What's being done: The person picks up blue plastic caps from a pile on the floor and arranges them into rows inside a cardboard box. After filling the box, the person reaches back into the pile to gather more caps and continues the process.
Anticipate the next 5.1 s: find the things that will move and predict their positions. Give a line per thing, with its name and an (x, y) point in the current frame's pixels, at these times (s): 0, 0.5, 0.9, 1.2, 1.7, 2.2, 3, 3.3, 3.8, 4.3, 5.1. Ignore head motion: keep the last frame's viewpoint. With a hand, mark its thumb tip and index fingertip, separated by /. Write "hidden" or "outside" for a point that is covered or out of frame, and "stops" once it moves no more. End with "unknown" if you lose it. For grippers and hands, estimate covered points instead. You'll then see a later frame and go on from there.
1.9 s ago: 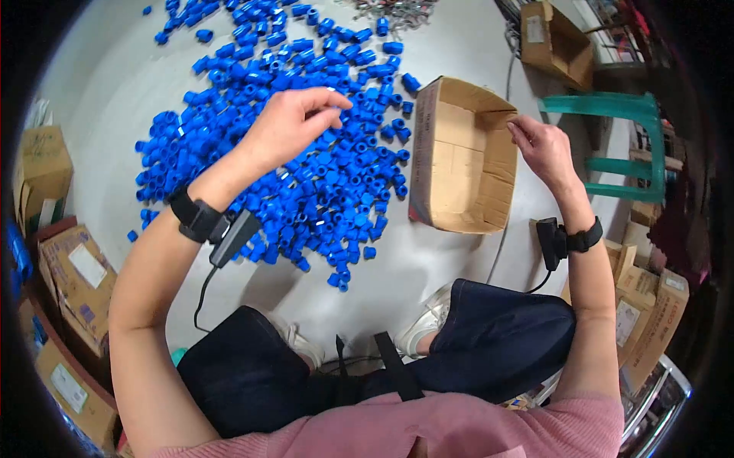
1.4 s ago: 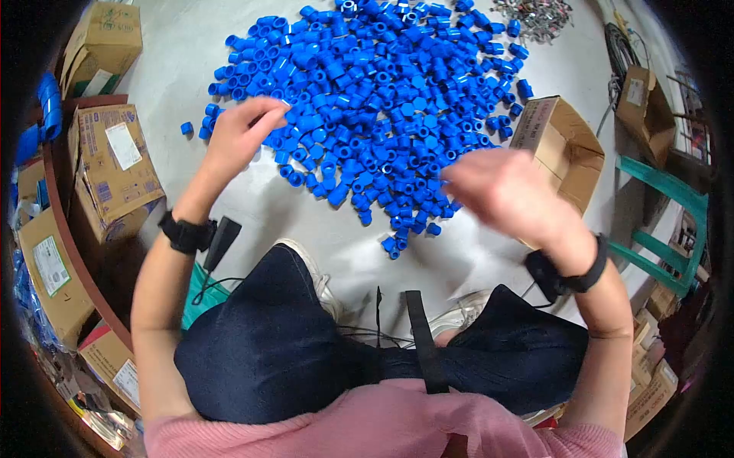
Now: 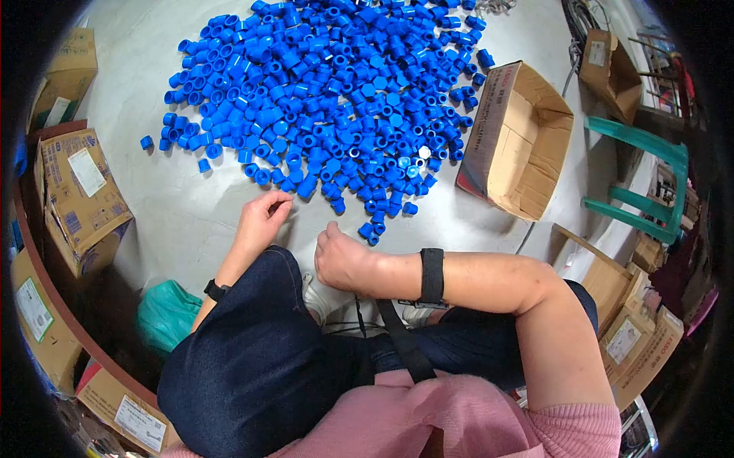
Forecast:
blue plastic cap: hidden hidden hidden hidden hidden hidden hidden hidden (234, 147) (583, 47) (511, 87)
blue plastic cap: hidden hidden (203, 156) (212, 156) (212, 158) (224, 160) (210, 169) (205, 161) (220, 153) (503, 48) (518, 140)
left hand: (290, 204)/(290, 199) (206, 194)/(192, 181) (203, 169)/(191, 155) (219, 163)/(206, 152) (218, 168)/(206, 151) (222, 170)/(215, 152) (216, 176)/(208, 161) (216, 163)/(206, 153) (224, 155)/(224, 145) (508, 70)/(513, 41) (520, 150)/(516, 134)
right hand: (335, 269)/(335, 256) (276, 191)/(259, 174) (206, 142)/(192, 132) (237, 137)/(231, 133) (241, 132)/(239, 127) (244, 210)/(261, 205) (240, 172)/(238, 166) (244, 168)/(243, 162) (242, 145)/(238, 134) (576, 53)/(582, 40) (505, 92)/(514, 85)

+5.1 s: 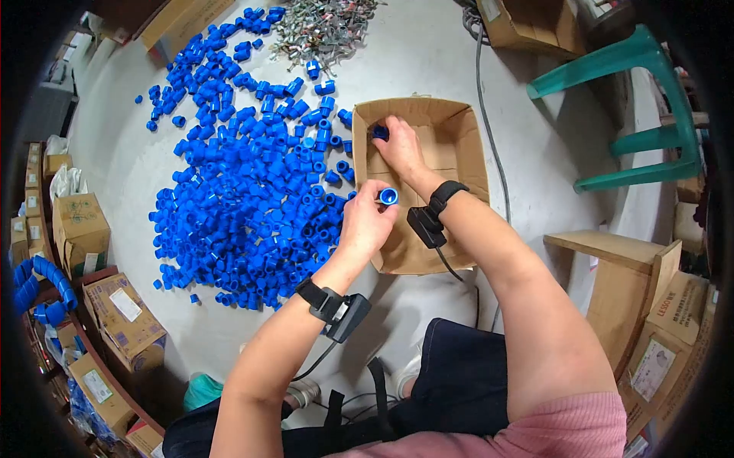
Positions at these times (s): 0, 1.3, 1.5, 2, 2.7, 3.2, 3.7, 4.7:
blue plastic cap: (388, 197) (406, 135) (397, 135) (392, 131) hidden hidden hidden hidden
left hand: (395, 206)/(385, 191) (402, 176)/(388, 150) (393, 168)/(382, 142) (397, 167)/(387, 142) (129, 189)/(134, 173) (119, 201)/(123, 187) (129, 210)/(134, 195) (234, 296)/(225, 285)
right hand: (380, 140)/(387, 126) (406, 146)/(411, 130) (400, 144)/(405, 132) (401, 140)/(407, 127) (265, 118)/(270, 126) (133, 209)/(146, 217) (160, 265)/(166, 257) (253, 298)/(252, 293)

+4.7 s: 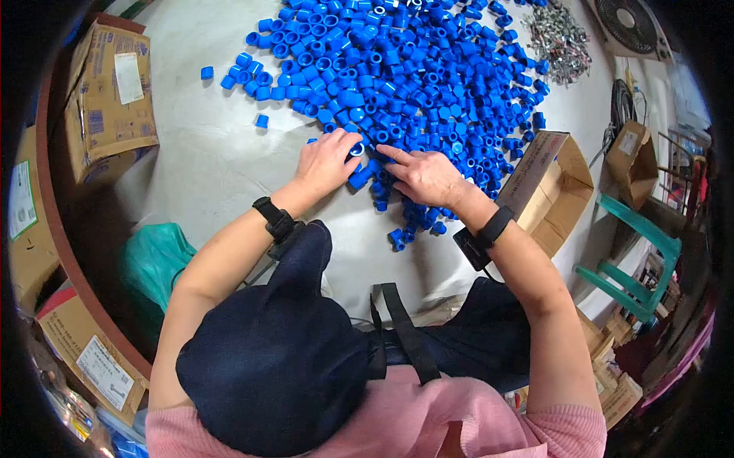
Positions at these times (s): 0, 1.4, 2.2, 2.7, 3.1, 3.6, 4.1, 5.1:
blue plastic cap: hidden hidden hidden hidden hidden (412, 122) (491, 140) (559, 165)
blue plastic cap: (357, 149) (349, 156) (329, 134) (323, 131) (320, 128) (392, 111) (693, 247) (558, 180)
left hand: (359, 158)/(359, 140) (349, 167)/(351, 151) (336, 145)/(330, 127) (329, 140)/(324, 123) (325, 138)/(320, 120) (389, 125)/(393, 103) (671, 196)/(676, 184) (547, 183)/(551, 171)
right hand: (402, 181)/(405, 175) (385, 143)/(380, 131) (364, 125)/(360, 118) (365, 127)/(366, 124) (363, 133)/(359, 121) (417, 136)/(414, 111) (646, 181)/(654, 170) (557, 172)/(563, 168)

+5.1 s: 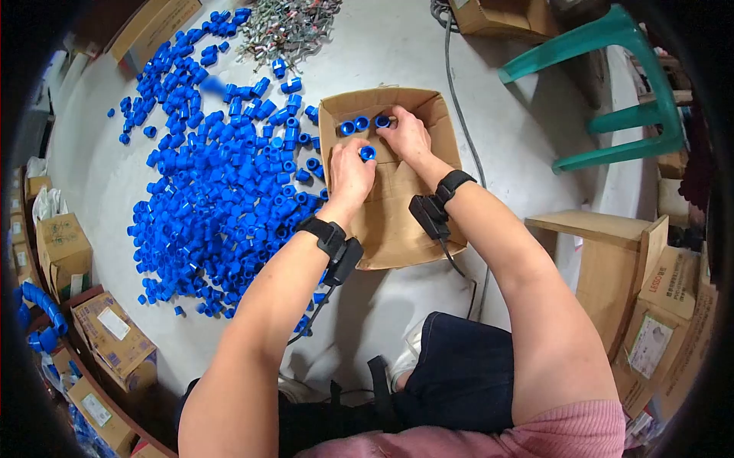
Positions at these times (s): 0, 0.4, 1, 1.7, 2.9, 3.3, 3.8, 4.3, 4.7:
blue plastic cap: (367, 152) (367, 149) (384, 143) (399, 126) (386, 123) (386, 124) (372, 132) (372, 132) hidden
left hand: (373, 162)/(365, 146) (370, 154)/(366, 142) (376, 151)/(379, 139) (363, 155)/(360, 140) (368, 155)/(357, 137) (372, 156)/(366, 139) (309, 169)/(319, 158) (92, 257)/(104, 245) (125, 312)/(127, 304)
right hand: (383, 132)/(392, 118) (383, 133)/(386, 121) (387, 153)/(385, 137) (395, 131)/(405, 123) (392, 133)/(402, 123) (395, 128)/(404, 121) (383, 65)/(385, 88) (169, 102)/(192, 135) (99, 242)/(115, 250)

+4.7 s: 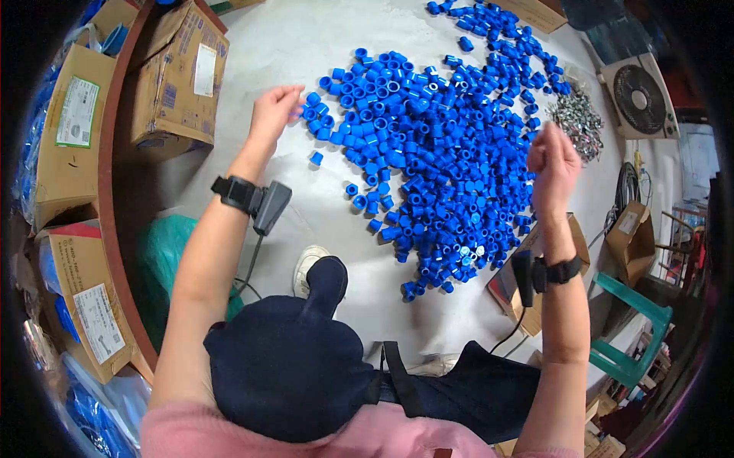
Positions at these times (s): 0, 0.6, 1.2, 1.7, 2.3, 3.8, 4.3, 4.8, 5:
blue plastic cap: hidden hidden hidden hidden hidden (391, 173) (585, 174) (581, 271) (567, 266)
blue plastic cap: (317, 158) (316, 157) (352, 156) (345, 164) (345, 165) (344, 160) (507, 158) (574, 266) (561, 262)
left hand: (299, 90)/(306, 89) (318, 164)/(314, 152) (347, 177)/(347, 169) (347, 170)/(348, 154) (344, 171)/(348, 154) (348, 167)/(349, 151) (502, 172)/(520, 156) (572, 269)/(580, 263) (560, 265)/(567, 259)
right hand: (549, 127)/(535, 143) (364, 177)/(355, 154) (410, 182)/(407, 174) (388, 187)/(381, 177) (392, 172)/(386, 160) (391, 179)/(394, 163) (579, 182)/(589, 168) (578, 273)/(582, 267) (566, 268)/(568, 264)

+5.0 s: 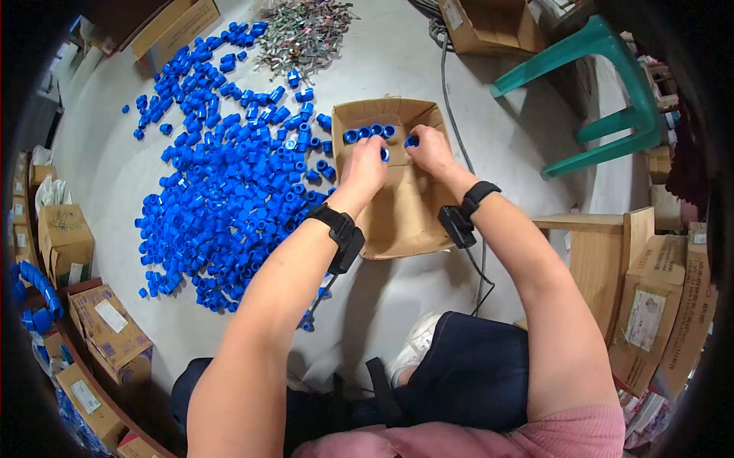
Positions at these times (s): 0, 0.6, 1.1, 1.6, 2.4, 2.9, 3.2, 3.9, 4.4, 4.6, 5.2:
blue plastic cap: (412, 141) (401, 131) stops
blue plastic cap: (383, 155) (379, 155) (384, 154) (412, 146) (416, 135) (414, 131) (415, 130) (413, 131) (413, 131) (413, 131) hidden
left hand: (384, 160)/(385, 145) (382, 162)/(379, 149) (385, 160)/(382, 146) (402, 164)/(396, 148) (397, 164)/(388, 151) (379, 157)/(373, 148) (377, 152)/(366, 139) (375, 154)/(365, 145) (376, 155)/(363, 143) (377, 155)/(363, 143) (389, 163)/(387, 159)
right hand: (415, 142)/(415, 137) (407, 135)/(411, 125) (399, 165)/(394, 152) (409, 149)/(419, 147) (411, 149)/(411, 146) (412, 151)/(408, 142) (412, 151)/(410, 140) (412, 153)/(410, 143) (413, 154)/(411, 141) (412, 155)/(412, 139) (391, 132)/(396, 137)

